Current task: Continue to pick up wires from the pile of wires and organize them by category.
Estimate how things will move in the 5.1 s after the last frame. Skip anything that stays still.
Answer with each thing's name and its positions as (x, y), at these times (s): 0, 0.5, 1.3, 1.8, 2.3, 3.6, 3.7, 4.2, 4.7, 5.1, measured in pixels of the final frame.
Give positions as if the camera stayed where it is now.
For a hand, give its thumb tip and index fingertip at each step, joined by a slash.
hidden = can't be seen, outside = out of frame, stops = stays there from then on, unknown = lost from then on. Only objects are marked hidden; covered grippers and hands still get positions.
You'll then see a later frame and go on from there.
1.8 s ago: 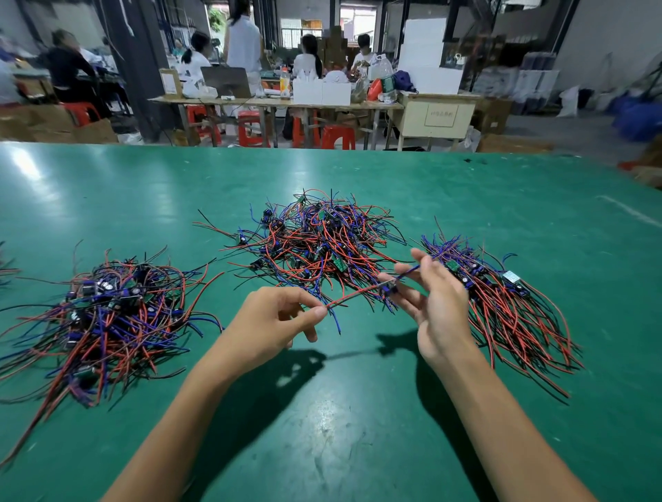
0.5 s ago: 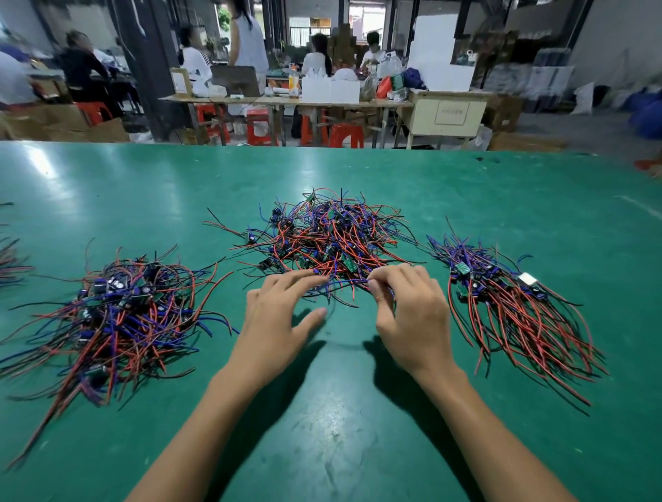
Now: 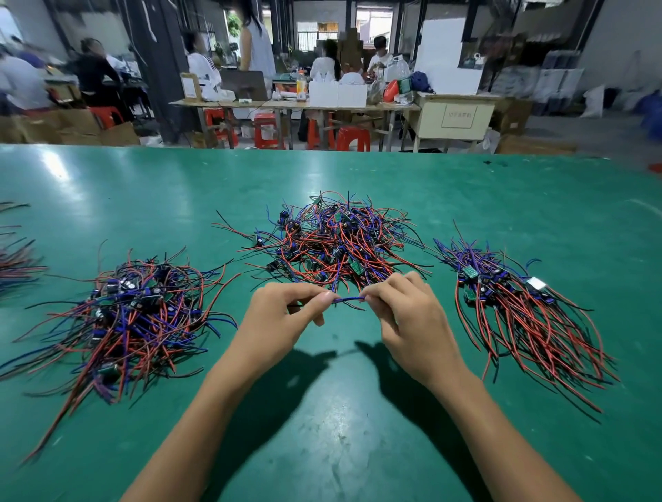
small circuit module with red and purple wires: (329, 300) (126, 284) hidden hidden hidden hidden hidden hidden hidden hidden
small circuit module with red and purple wires: hidden hidden hidden (306, 302) (300, 311) (314, 315) (310, 314) (334, 297) (166, 243) hidden
left hand: (334, 293)/(340, 302) (135, 267)/(126, 269) (311, 308)/(319, 296) (305, 310)/(315, 299) (310, 306)/(309, 306) (238, 230)/(246, 236) (222, 228)/(229, 234) (329, 287)/(340, 292) (175, 244)/(165, 238) (216, 271)/(210, 237)
right hand: (374, 299)/(369, 297) (326, 292)/(344, 294) (373, 299)/(380, 310) (346, 318)/(349, 298) (357, 304)/(358, 307) (295, 331)/(299, 294) (299, 324)/(297, 307) (339, 288)/(302, 302) (341, 309)/(342, 306) (356, 303)/(354, 305)

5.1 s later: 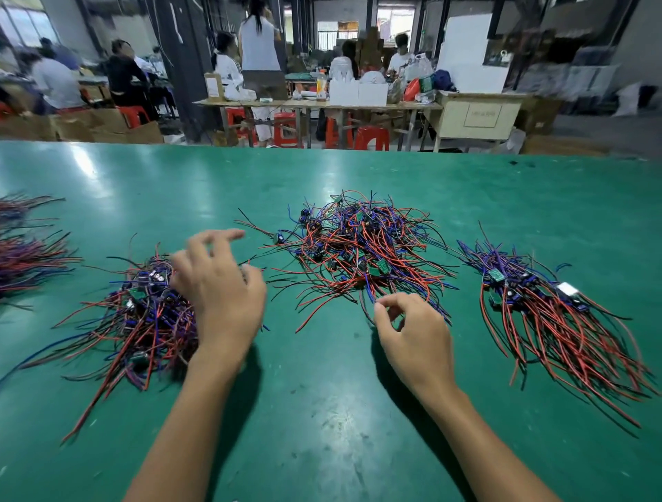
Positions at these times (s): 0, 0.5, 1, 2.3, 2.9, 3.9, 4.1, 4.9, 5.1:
small circuit module with red and purple wires: (374, 300) (325, 292) (355, 301) (197, 288) (197, 288) hidden hidden hidden hidden
small circuit module with red and purple wires: hidden hidden hidden (389, 318) (325, 267) (191, 268) hidden hidden hidden
left hand: (242, 267)/(238, 234) (325, 282)/(339, 281) (351, 301)/(365, 297) (372, 311)/(378, 306) (312, 252)/(326, 257) (206, 260)/(195, 251) (282, 281)/(291, 266) (278, 286)/(286, 276) (273, 282)/(282, 273)
right hand: (379, 303)/(377, 306) (322, 338)/(323, 352) (386, 282)/(365, 289) (435, 278)/(424, 282) (361, 298)/(349, 308) (307, 329)/(303, 308) (309, 337)/(317, 332) (305, 286)/(321, 278) (310, 276)/(316, 278)

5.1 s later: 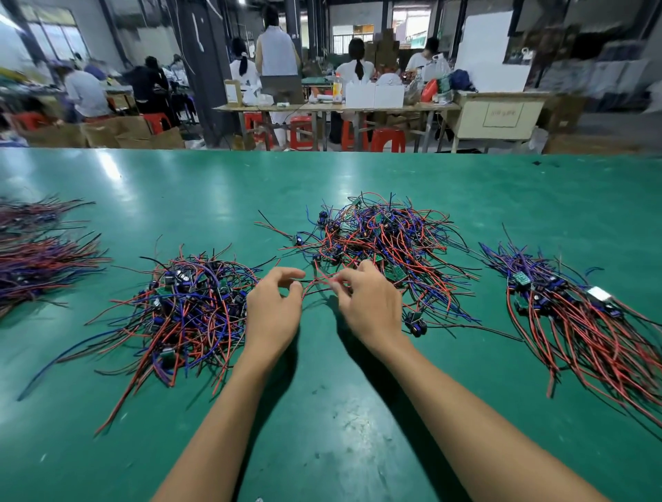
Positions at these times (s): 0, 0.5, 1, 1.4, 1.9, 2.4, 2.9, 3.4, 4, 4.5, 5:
small circuit module with red and purple wires: (329, 279) (327, 301) (301, 243) (288, 254) (213, 215) (206, 242) (199, 270) stops
small circuit module with red and purple wires: hidden hidden hidden hidden hidden (356, 282) (390, 315) (388, 298) (345, 270) (218, 286) (215, 281)
small circuit module with red and purple wires: hidden hidden hidden hidden hidden hidden hidden hidden hidden (424, 319) (397, 309)
left hand: (294, 283)/(303, 274) (326, 281)/(330, 284) (305, 249)/(314, 247) (296, 256)/(308, 246) (205, 237)/(204, 218) (263, 272)/(263, 257) (371, 324)/(372, 319) (379, 309)/(382, 292) (338, 264)/(343, 262) (223, 284)/(220, 275) (381, 324)/(386, 300)
right hand: (330, 277)/(336, 280) (368, 315)/(367, 316) (350, 318)/(351, 310) (292, 251)/(291, 242) (317, 245)/(320, 232) (361, 279)/(363, 273) (390, 322)/(376, 299) (389, 303)/(395, 270) (433, 283)/(426, 266) (408, 325)/(417, 308) (398, 318)/(400, 309)

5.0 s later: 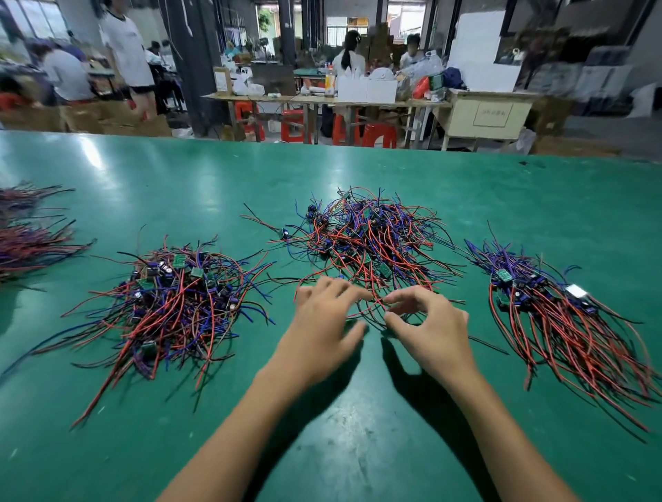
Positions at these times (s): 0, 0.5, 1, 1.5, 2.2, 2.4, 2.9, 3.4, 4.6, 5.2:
small circuit module with red and purple wires: (383, 303) (391, 322) (396, 301) (366, 272) (359, 285) (270, 239) hidden hidden hidden hidden
small circuit module with red and purple wires: (414, 322) (419, 323) (417, 347) (417, 347) (421, 336) (422, 333) (425, 326) (383, 301) hidden hidden
small circuit module with red and purple wires: hidden hidden hidden hidden hidden hidden hidden hidden (366, 279) (351, 293)
left hand: (367, 318)/(372, 294) (372, 326)/(384, 304) (402, 331)/(396, 308) (367, 282)/(382, 289) (368, 288)/(366, 283) (279, 237)/(272, 231) (236, 271)/(234, 241) (373, 303)/(377, 286) (353, 312)/(360, 272) (371, 295)/(369, 290)
right hand: (384, 312)/(385, 303) (397, 316)/(396, 311) (406, 287)/(417, 269) (384, 294)/(377, 278) (392, 283)/(387, 278) (390, 296)/(398, 272) (407, 320)/(406, 316) (386, 291)/(375, 284) (423, 268)/(417, 278) (461, 255)/(443, 254)

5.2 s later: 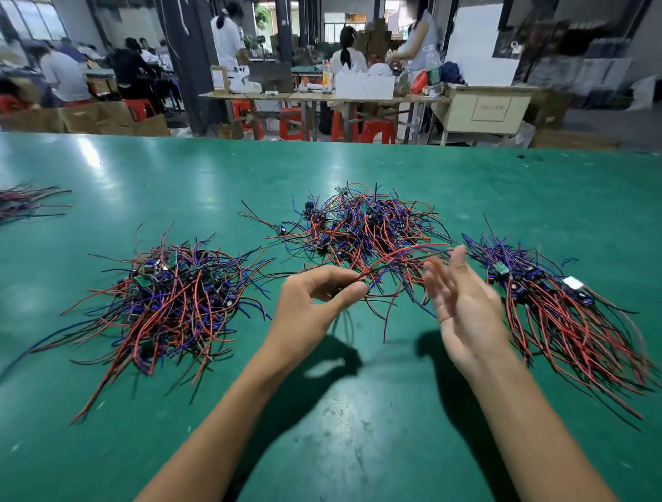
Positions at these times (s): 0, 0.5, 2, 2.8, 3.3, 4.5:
small circuit module with red and purple wires: (346, 287) (354, 292) (373, 326) (370, 365) (360, 311) (374, 305)
left hand: (366, 288)/(365, 283) (368, 301)/(354, 266) (373, 305)/(381, 302) (385, 350)/(382, 358) (364, 290)/(377, 295) (373, 281)/(390, 295)
right hand: (455, 247)/(439, 247) (398, 269)/(396, 274) (375, 286)/(372, 289) (409, 288)/(393, 288) (392, 277)/(372, 280) (378, 281)/(379, 299)

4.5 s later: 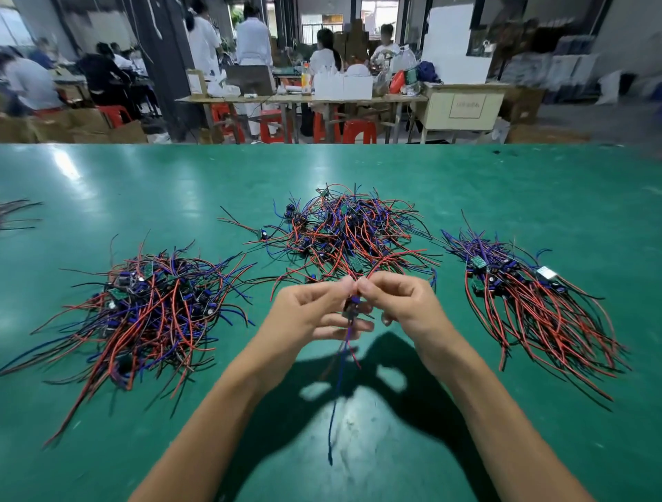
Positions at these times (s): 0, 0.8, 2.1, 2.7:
small circuit module with red and purple wires: (353, 305) (340, 333) (403, 253) (494, 275)
left hand: (350, 282)/(368, 295) (351, 323)/(361, 336) (317, 278)/(321, 289) (307, 272)/(320, 280)
right hand: (356, 282)/(357, 300) (361, 288)/(344, 292) (434, 250)/(429, 246) (490, 271)/(479, 262)

